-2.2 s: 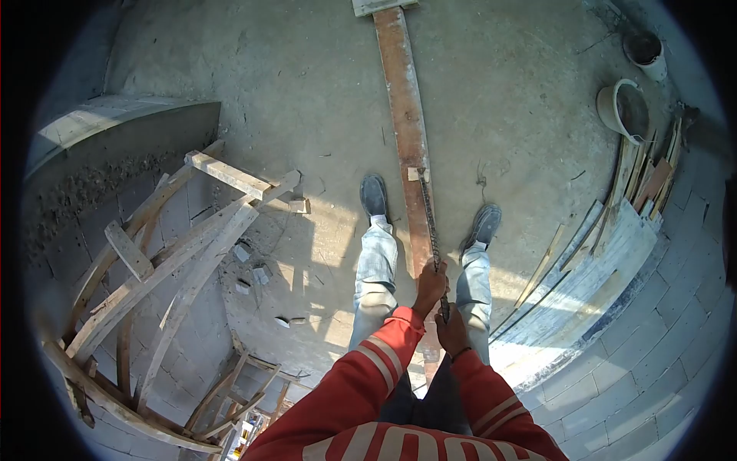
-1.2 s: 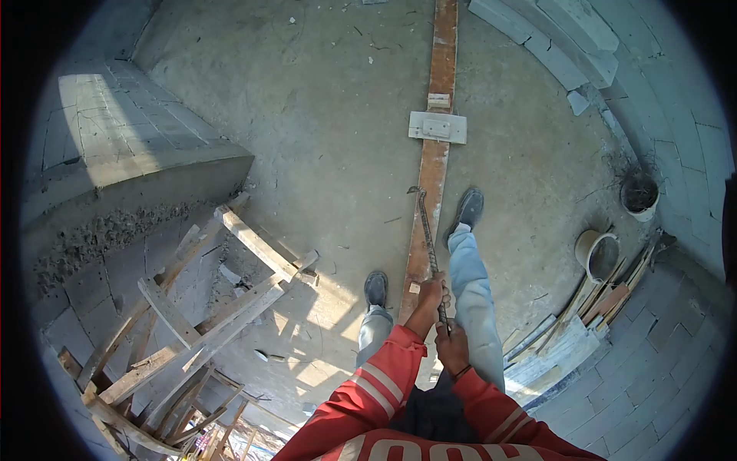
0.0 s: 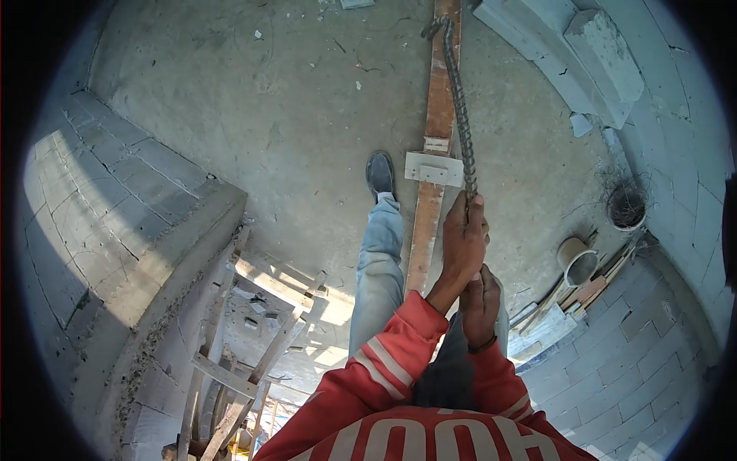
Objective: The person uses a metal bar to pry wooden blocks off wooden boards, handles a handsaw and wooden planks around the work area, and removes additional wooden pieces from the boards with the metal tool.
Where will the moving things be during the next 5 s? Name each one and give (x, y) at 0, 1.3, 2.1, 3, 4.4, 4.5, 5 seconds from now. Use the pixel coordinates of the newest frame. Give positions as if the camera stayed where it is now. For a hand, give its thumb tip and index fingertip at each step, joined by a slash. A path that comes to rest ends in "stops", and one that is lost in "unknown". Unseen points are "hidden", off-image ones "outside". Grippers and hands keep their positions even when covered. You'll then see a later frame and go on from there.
ribbed metal pry bar: (468, 156) (478, 198) (464, 195) (461, 204) (446, 184) (438, 191) (428, 190)
left hand: (480, 195)/(480, 210) (482, 207)/(480, 219) (476, 206)/(478, 220) (471, 223)/(475, 238) (450, 194)/(451, 206) (441, 201)/(442, 213) (433, 200)/(434, 219)
right hand: (475, 270)/(462, 272) (479, 260)/(478, 269) (477, 262)/(474, 267) (470, 288)/(473, 289) (442, 250)/(448, 251) (427, 257)/(432, 255) (427, 243)/(418, 253)

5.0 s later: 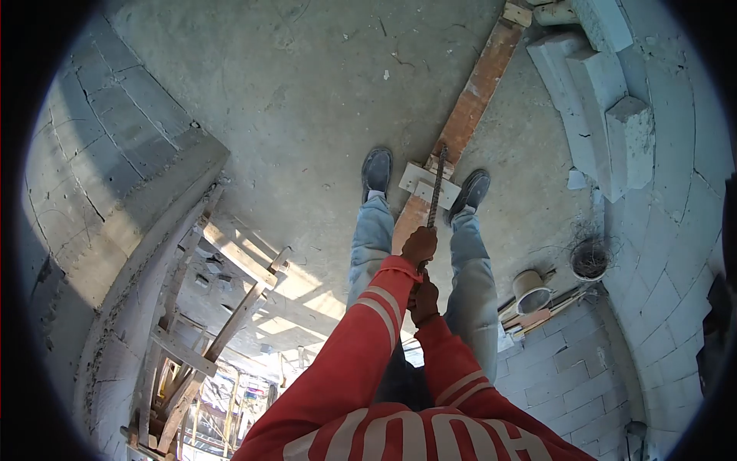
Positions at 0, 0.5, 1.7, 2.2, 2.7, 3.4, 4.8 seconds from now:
ribbed metal pry bar: (433, 213) (436, 208) (450, 204) (451, 210) (499, 155) (510, 186) (579, 141)
small wooden block: (438, 166) (438, 166) (438, 166) (438, 166) (449, 167) (465, 161) (465, 161)
left hand: (433, 223)/(428, 240) (439, 228)/(436, 237) (450, 221)/(445, 236) (458, 222)/(455, 234) (510, 158)/(518, 166) (468, 194)/(469, 198) (472, 258)/(474, 252)
right hand: (420, 266)/(408, 272) (408, 275)/(409, 274) (438, 266)/(429, 264) (450, 260)/(445, 276) (544, 158)/(544, 171) (530, 215)/(530, 219) (574, 154)/(569, 175)

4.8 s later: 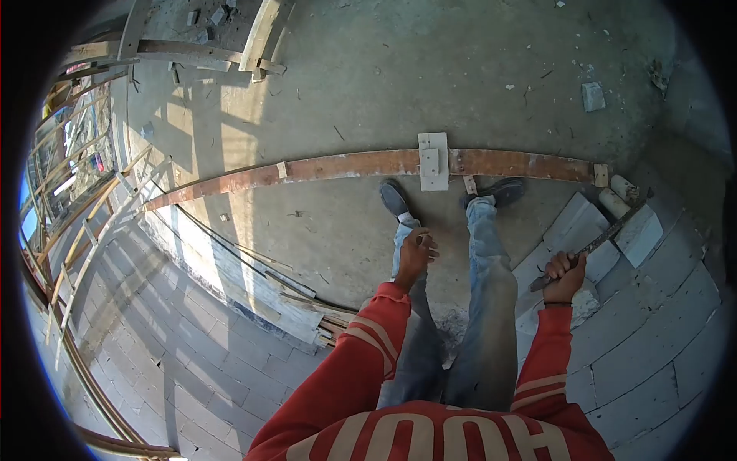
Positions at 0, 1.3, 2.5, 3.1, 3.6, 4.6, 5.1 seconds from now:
ribbed metal pry bar: (593, 244) (409, 239) (440, 205) (437, 195) (387, 194) (367, 191) (414, 200)
left hand: (430, 231)/(432, 229) (362, 260)/(370, 258) (445, 200)/(457, 205) (441, 192)/(451, 197) (387, 204)/(396, 202) (373, 208)/(381, 208) (425, 187)/(438, 190)
right hand: (580, 248)/(566, 254) (415, 274)/(413, 287) (472, 227)/(496, 231) (482, 221)/(500, 233) (441, 224)/(463, 231) (425, 226)/(443, 227) (434, 223)/(448, 235)

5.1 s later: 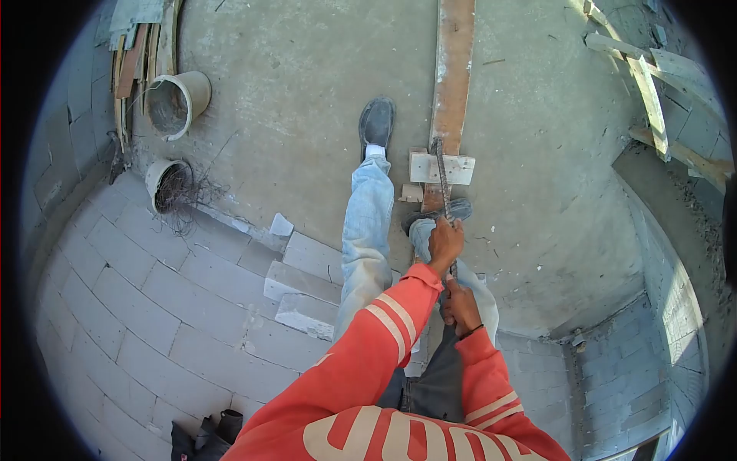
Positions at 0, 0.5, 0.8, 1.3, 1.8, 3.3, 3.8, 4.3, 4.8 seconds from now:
ribbed metal pry bar: (447, 207) (453, 176) (428, 213) (448, 192) (454, 213) (436, 214) (435, 222) (430, 219) (440, 213)
left hand: (457, 215)/(446, 220) (453, 209)/(445, 201) (435, 220)/(428, 225) (454, 211)/(445, 209) (457, 223)/(445, 223) (441, 223)/(438, 229) (439, 237)/(433, 242) (434, 235)/(430, 238) (453, 212)/(447, 224)
right hand: (451, 270)/(447, 293) (436, 269)/(426, 271) (424, 281)/(417, 296) (440, 278)/(428, 299) (435, 272)/(424, 286) (426, 284)/(414, 303) (423, 292)/(412, 302) (422, 290)/(417, 302) (440, 277)/(444, 290)

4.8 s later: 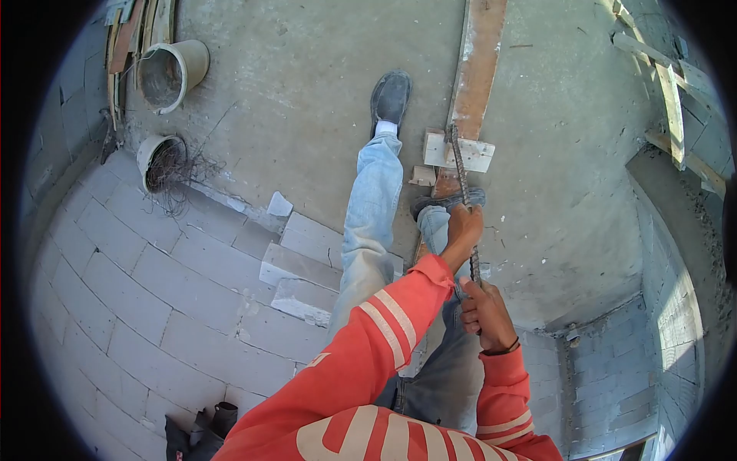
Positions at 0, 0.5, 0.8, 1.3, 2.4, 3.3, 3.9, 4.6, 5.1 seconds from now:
ribbed metal pry bar: (465, 202) (450, 206) (448, 210) (453, 208) (452, 200) (473, 207) (485, 206) (457, 208) (475, 206)
left hand: (476, 201)/(468, 213) (455, 206)/(450, 220) (452, 221)/(441, 228) (455, 216)/(442, 223) (457, 207)/(458, 219) (476, 186)/(479, 194) (481, 173)/(485, 181) (462, 211)/(459, 223) (481, 202)/(478, 219)
right hand: (467, 274)/(470, 289) (447, 280)/(434, 303) (433, 281)/(420, 296) (435, 277)/(418, 292) (439, 276)/(425, 291) (486, 256)/(477, 270) (506, 238)/(506, 245) (448, 266)/(437, 281) (460, 268)/(448, 285)

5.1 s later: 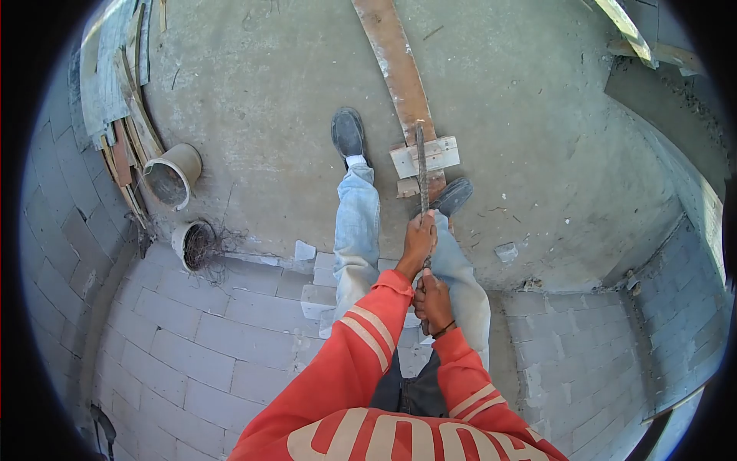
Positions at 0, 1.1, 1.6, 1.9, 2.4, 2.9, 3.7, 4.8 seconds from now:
ribbed metal pry bar: (424, 207) (423, 218) (424, 223) (370, 204) (421, 208) (387, 225) (435, 229) (419, 228)
left hand: (429, 202)/(434, 217) (418, 211)/(428, 222) (420, 196)/(428, 206) (375, 167)/(380, 178) (417, 201)/(431, 210) (389, 215)/(398, 229) (431, 209)/(441, 219) (427, 213)/(435, 224)
right hand: (426, 267)/(422, 284) (433, 268)/(434, 278) (435, 261)/(431, 272) (366, 225)/(360, 236) (459, 261)/(461, 280) (400, 285)/(397, 302) (460, 273)/(458, 287) (445, 282)/(441, 293)

